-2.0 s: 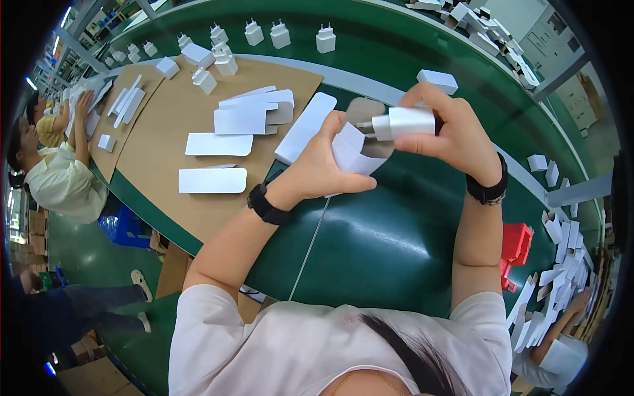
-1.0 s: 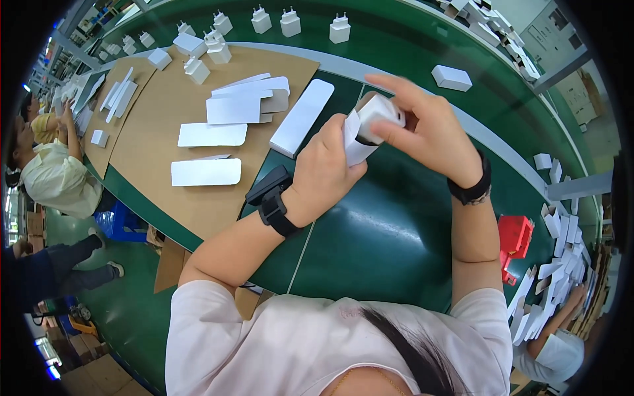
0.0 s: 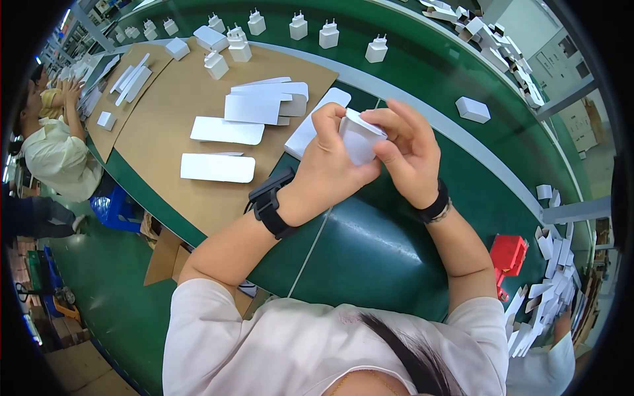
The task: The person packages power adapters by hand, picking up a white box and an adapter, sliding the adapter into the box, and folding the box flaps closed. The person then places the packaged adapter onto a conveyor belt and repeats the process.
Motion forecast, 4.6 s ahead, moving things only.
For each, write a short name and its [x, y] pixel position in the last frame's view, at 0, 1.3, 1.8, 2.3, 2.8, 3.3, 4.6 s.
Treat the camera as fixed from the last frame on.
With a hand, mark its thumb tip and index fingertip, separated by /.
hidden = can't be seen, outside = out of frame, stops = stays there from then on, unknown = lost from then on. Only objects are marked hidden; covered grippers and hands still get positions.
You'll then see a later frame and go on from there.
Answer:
white paper box: [361, 139] [447, 89] [507, 125] stops
white paper box: [252, 108] [260, 102] [279, 65] [350, 119] [351, 128] [340, 126] [329, 123]
white power adapter: [376, 50] [376, 50] [420, 55] [412, 111] [393, 113] [393, 106] [333, 102]
left hand: [376, 156]/[343, 111] [255, 118]/[252, 74] [272, 95]/[256, 62] [348, 140]/[327, 110] [344, 148]/[332, 116] [334, 143]/[320, 112] [357, 147]/[319, 82]
right hand: [376, 144]/[373, 115] [464, 80]/[463, 76] [396, 68]/[412, 62] [419, 124]/[402, 91] [406, 115]/[377, 87] [407, 116]/[391, 89] [353, 124]/[359, 85]

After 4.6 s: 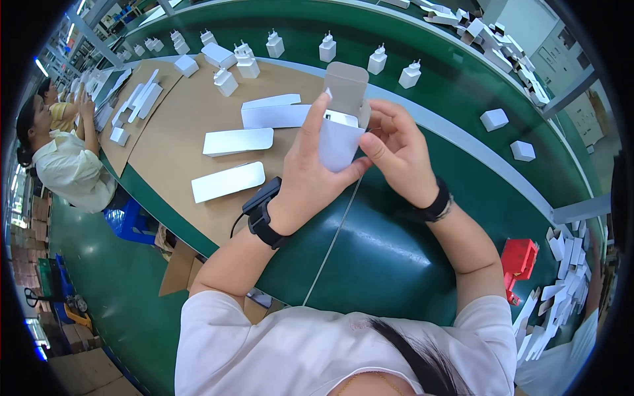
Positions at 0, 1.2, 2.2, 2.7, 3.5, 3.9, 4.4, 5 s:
white paper box: [339, 139] [335, 146] [488, 106] stops
white paper box: [272, 114] [272, 114] [272, 114] [272, 102] [307, 154] [295, 175] [298, 178] [300, 172]
white power adapter: [410, 76] [410, 76] [410, 76] [428, 70] [367, 89] [341, 135] [335, 134] [319, 131]
left hand: [367, 161]/[326, 101] [347, 166]/[321, 115] [231, 136]/[230, 103] [260, 116]/[265, 82] [337, 164]/[336, 99] [283, 149]/[359, 143] [293, 135]/[340, 119] [285, 118]/[337, 111]
right hand: [361, 139]/[365, 101] [357, 145]/[343, 123] [451, 67]/[459, 56] [421, 81]/[429, 59] [385, 121]/[383, 96] [369, 144]/[371, 147] [375, 145]/[374, 146] [339, 143]/[315, 75]

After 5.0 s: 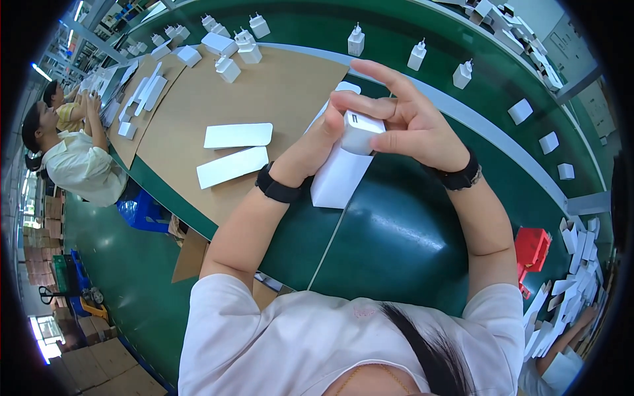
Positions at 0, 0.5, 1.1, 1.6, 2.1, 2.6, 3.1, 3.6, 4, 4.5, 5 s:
white paper box: [340, 173] [330, 164] [527, 95] [511, 102] stops
white paper box: [337, 98] [337, 98] [337, 98] [347, 122] [351, 147] [359, 156] [495, 82] [496, 99] stops
white power adapter: [463, 75] [463, 75] [463, 75] [486, 82] [405, 121] [373, 141] hidden hidden hidden hidden hidden
white paper box: [238, 136] [238, 136] [238, 136] [238, 136] [238, 136] [238, 136] [238, 136] [244, 127] [319, 121] [323, 151] [326, 161]
white power adapter: [417, 56] [417, 56] [417, 56] [417, 56] [417, 56] [417, 56] [417, 56] [468, 74] [412, 61] [391, 101] [380, 116]
left hand: [323, 114]/[370, 104] [304, 99]/[346, 90] [347, 143]/[332, 95] [357, 132]/[332, 98] [373, 178]/[380, 124] [360, 161]/[384, 126] [255, 122]/[254, 87] [233, 147]/[243, 120] [350, 125]/[344, 91] [319, 157]/[370, 126] [328, 113]/[373, 148]
right hand: [377, 142]/[352, 69] [349, 133]/[340, 128] [517, 78]/[514, 80] [473, 91]/[484, 88] [413, 136]/[405, 106] [413, 128]/[405, 79] [497, 76]/[503, 76] [457, 86]/[472, 74] [411, 79]/[416, 38] [403, 106]/[381, 83] [398, 113]/[363, 113]

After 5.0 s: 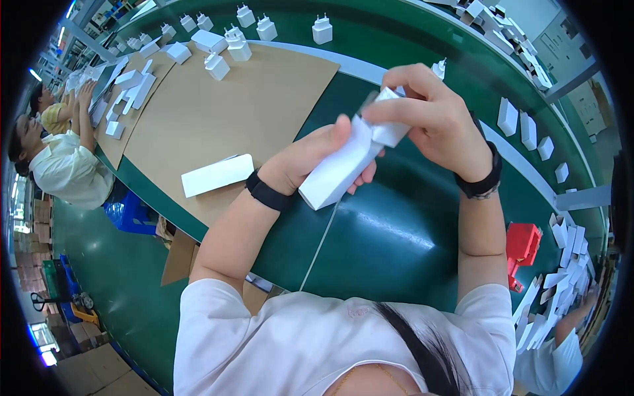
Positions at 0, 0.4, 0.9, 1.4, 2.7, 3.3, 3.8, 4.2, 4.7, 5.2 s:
white paper box: [339, 166] [335, 163] [351, 135] [491, 103] stops
white paper box: [217, 175] [217, 175] [217, 175] [229, 169] [321, 152] [330, 132] [318, 123] [317, 138] [313, 128] [312, 127]
white power adapter: [439, 70] [439, 70] [439, 70] [439, 70] [389, 108] [341, 108] hidden hidden hidden hidden
left hand: [338, 114]/[378, 151] [312, 94]/[376, 128] [305, 95]/[346, 85] [232, 189]/[230, 155] [313, 143]/[362, 121] [297, 111]/[354, 104] [294, 93]/[308, 76] [328, 117]/[322, 98] [336, 127]/[305, 100] [328, 121]/[303, 101]
right hand: [406, 116]/[375, 116] [394, 122]/[348, 103] [355, 144]/[344, 89] [494, 90]/[497, 95] [398, 133]/[387, 93] [380, 89]/[380, 43] [330, 123]/[337, 83] [335, 115]/[339, 108] [344, 107]/[328, 92] [342, 102]/[328, 97]

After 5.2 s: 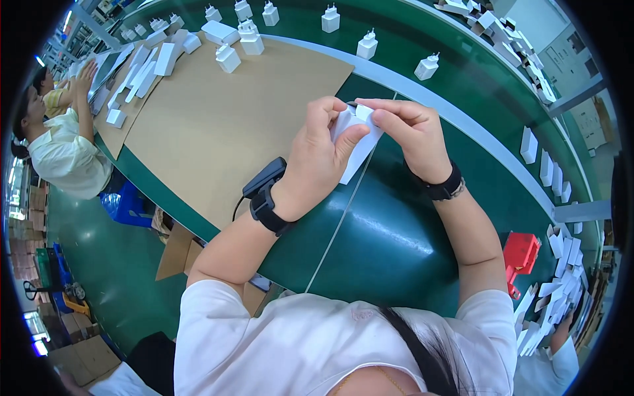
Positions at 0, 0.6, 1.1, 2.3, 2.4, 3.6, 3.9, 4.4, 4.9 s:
white paper box: [358, 142] [350, 149] [483, 103] [520, 127] stops
white paper box: hidden hidden hidden hidden hidden [537, 225] [498, 202] [490, 117] [360, 62]
white power adapter: [427, 67] [427, 67] [427, 67] [427, 67] [427, 67] [427, 67] [427, 67] [470, 89] [485, 98]
white paper box: hidden hidden hidden [507, 331] [508, 330] [452, 198] [375, 165] stops
white paper box: hidden hidden hidden [513, 308] [513, 308] [458, 234] [397, 184] stops
bunch of white paper boxes: hidden hidden hidden [533, 330] [534, 330] [486, 190] [434, 190] stops
left hand: [365, 133]/[339, 108] [353, 127]/[347, 111] [338, 112]/[325, 91] [507, 353]/[496, 332] [510, 352]/[500, 331] [511, 237]/[505, 204] [433, 142]/[436, 101] [484, 152]/[491, 95] [384, 79]/[364, 48]
right hand: [379, 114]/[363, 106] [362, 134]/[350, 111] [494, 89]/[490, 85] [539, 330]/[547, 329] [539, 330]/[548, 329] [514, 276]/[528, 217] [527, 216]/[519, 186] [547, 92]/[540, 66] [472, 104]/[493, 90]

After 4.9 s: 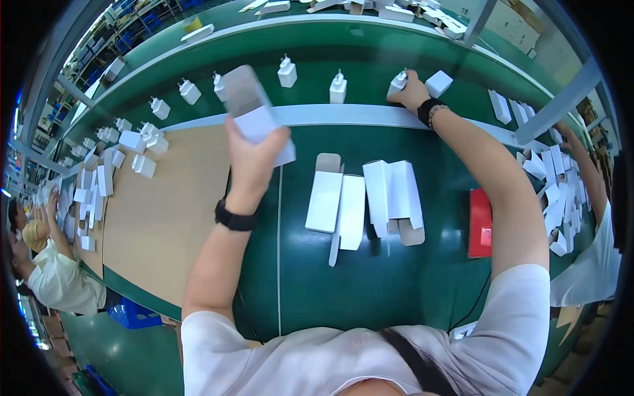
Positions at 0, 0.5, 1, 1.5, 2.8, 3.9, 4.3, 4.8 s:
white paper box: [260, 124] [317, 121] [306, 118] [296, 124] [291, 136] hidden hidden [400, 75]
white power adapter: [398, 84] [345, 91] [318, 90] hidden hidden hidden hidden hidden
white paper box: [324, 199] [324, 199] [324, 199] [324, 199] [324, 199] [301, 191] [285, 153] [300, 136]
white power adapter: [338, 89] [338, 89] [338, 89] [338, 89] [338, 89] [354, 65] [358, 59] [304, 111]
left hand: [285, 129]/[259, 107] [327, 148]/[305, 106] [323, 140]/[291, 95] [326, 135]/[282, 95] [315, 154]/[278, 106] [296, 177]/[278, 152] [285, 149]/[276, 127] [290, 145]/[266, 107]
right hand: [390, 96]/[404, 71] [372, 90]/[346, 68] [341, 97]/[320, 72] [314, 114]/[302, 100] [315, 136]/[291, 112] [389, 86]/[388, 83] [358, 62]/[349, 39] [315, 130]/[316, 97]

